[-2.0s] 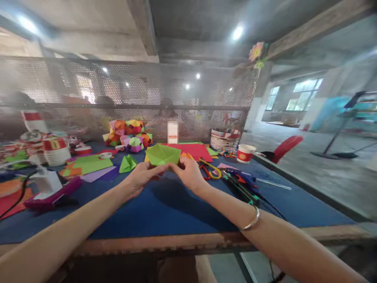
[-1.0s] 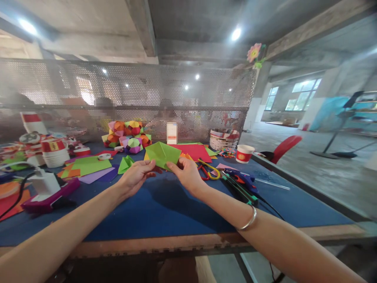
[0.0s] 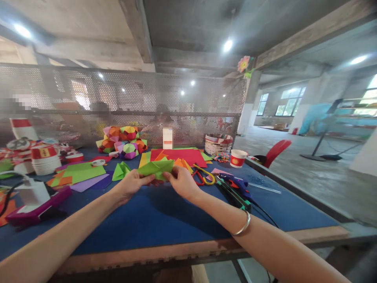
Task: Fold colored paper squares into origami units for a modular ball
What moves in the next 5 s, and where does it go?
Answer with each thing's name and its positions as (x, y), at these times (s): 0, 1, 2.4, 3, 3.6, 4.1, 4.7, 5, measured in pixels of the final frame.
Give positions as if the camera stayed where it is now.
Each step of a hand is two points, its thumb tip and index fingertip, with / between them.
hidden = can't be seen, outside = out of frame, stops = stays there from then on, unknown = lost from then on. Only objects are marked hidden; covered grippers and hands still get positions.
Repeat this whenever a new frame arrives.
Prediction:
green folded origami paper: (156, 169) (153, 186) (152, 171) (153, 172) (154, 170) (152, 169) (153, 169) (157, 164)
left hand: (161, 178)/(159, 181) (161, 183)/(159, 180) (159, 170)/(155, 173) (160, 171)/(158, 170) (161, 172)/(156, 174) (160, 169)/(152, 174) (162, 170)/(155, 172) (163, 175)/(159, 177)

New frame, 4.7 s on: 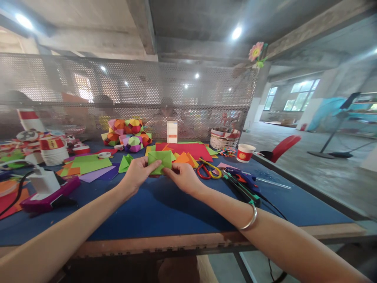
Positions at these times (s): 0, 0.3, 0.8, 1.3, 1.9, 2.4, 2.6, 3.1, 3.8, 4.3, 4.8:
green folded origami paper: (160, 161) (163, 156) (163, 157) (166, 157) (166, 161) (167, 164) (164, 163) (164, 164) (162, 166) (163, 165) (165, 168)
left hand: (169, 162)/(162, 164) (171, 167)/(166, 169) (170, 169)/(163, 171) (167, 169)/(159, 172) (166, 175)/(162, 176) (165, 179)/(160, 180) (163, 176)/(156, 178) (162, 176)/(152, 178) (162, 168)/(157, 168) (163, 167)/(156, 168) (166, 172)/(161, 171)
right hand: (161, 170)/(167, 179) (165, 165)/(172, 175) (164, 165)/(172, 175) (169, 165)/(175, 174) (162, 174)/(164, 175) (167, 179)/(171, 180) (168, 178)/(177, 179) (170, 177)/(177, 179) (167, 180)/(171, 180) (161, 177)/(165, 178) (162, 173)/(164, 173)

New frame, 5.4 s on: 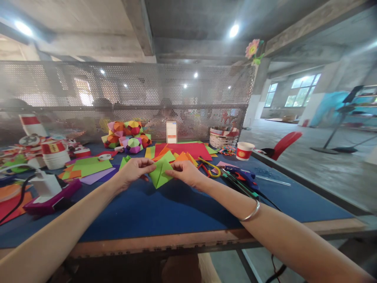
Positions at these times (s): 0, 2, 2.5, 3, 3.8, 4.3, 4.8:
green folded origami paper: (161, 173) (154, 182) (157, 169) (164, 161) (166, 166) stops
left hand: (162, 168)/(157, 169) (164, 164)/(160, 169) (158, 155)/(160, 164) (162, 167)/(159, 166) (159, 167)/(158, 156) (159, 165)/(157, 154) (161, 170)/(161, 165)
right hand: (161, 173)/(169, 176) (161, 187)/(169, 189) (164, 175)/(166, 179) (165, 169)/(167, 172) stops

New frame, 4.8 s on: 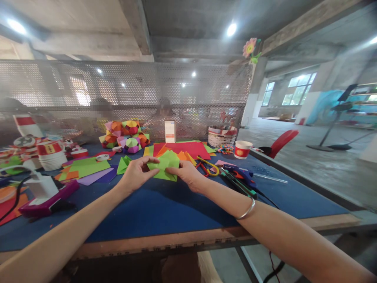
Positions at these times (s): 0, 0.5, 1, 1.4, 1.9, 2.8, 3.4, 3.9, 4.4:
green folded origami paper: (165, 166) (166, 166) (166, 165) (166, 165) (165, 166) (166, 167) (163, 174) (163, 173) (159, 169)
left hand: (159, 170)/(159, 165) (159, 169)/(159, 163) (159, 167)/(158, 164) (160, 166)/(158, 165) (158, 165)/(157, 170) (160, 168)/(160, 172) (159, 169)/(155, 165) (160, 170)/(163, 165) (156, 171)/(157, 173)
right hand: (162, 169)/(164, 170) (164, 171)/(163, 167) (159, 168)/(162, 170) (159, 169)/(165, 172) (165, 170)/(164, 169) (167, 173)/(169, 177) (165, 176)/(167, 181) (165, 177)/(168, 181) (163, 173)/(163, 168)

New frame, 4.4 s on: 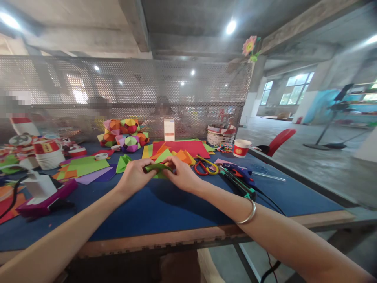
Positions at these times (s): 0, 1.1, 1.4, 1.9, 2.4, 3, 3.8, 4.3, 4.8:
left hand: (156, 170)/(157, 172) (161, 170)/(161, 172) (160, 171)/(161, 172) (160, 169)/(158, 169) (165, 172)/(161, 172) (166, 180)/(164, 175) (166, 181)/(161, 179) (167, 172)/(163, 171) (165, 173)/(161, 170)
right hand: (163, 172)/(162, 167) (165, 174)/(166, 176) (163, 175)/(164, 177) (162, 173)/(163, 176) (163, 172)/(163, 175) (161, 169)/(163, 172) (163, 169)/(163, 172) (164, 171)/(164, 173) (157, 177)/(168, 181)

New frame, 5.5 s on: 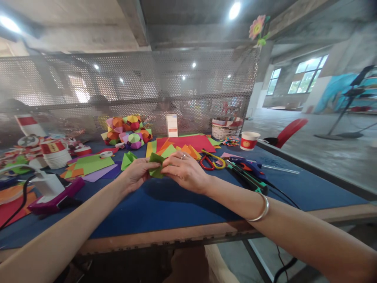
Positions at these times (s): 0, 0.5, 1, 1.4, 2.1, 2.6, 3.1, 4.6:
green folded origami paper: (156, 165) (158, 166) (163, 167) (163, 166) (167, 164) (167, 162) (167, 164) (167, 170)
left hand: (163, 166)/(163, 162) (167, 169)/(165, 165) (170, 168)/(168, 168) (170, 170)/(165, 169) (163, 166)/(161, 173) (163, 167)/(160, 175) (168, 168)/(164, 170) (169, 172)/(170, 174)
right hand: (164, 174)/(160, 174) (163, 170)/(162, 170) (168, 169)/(168, 169) (164, 170)/(169, 173) (169, 168)/(169, 169) (173, 165)/(173, 169) (171, 167)/(170, 170) (174, 168)/(166, 169)

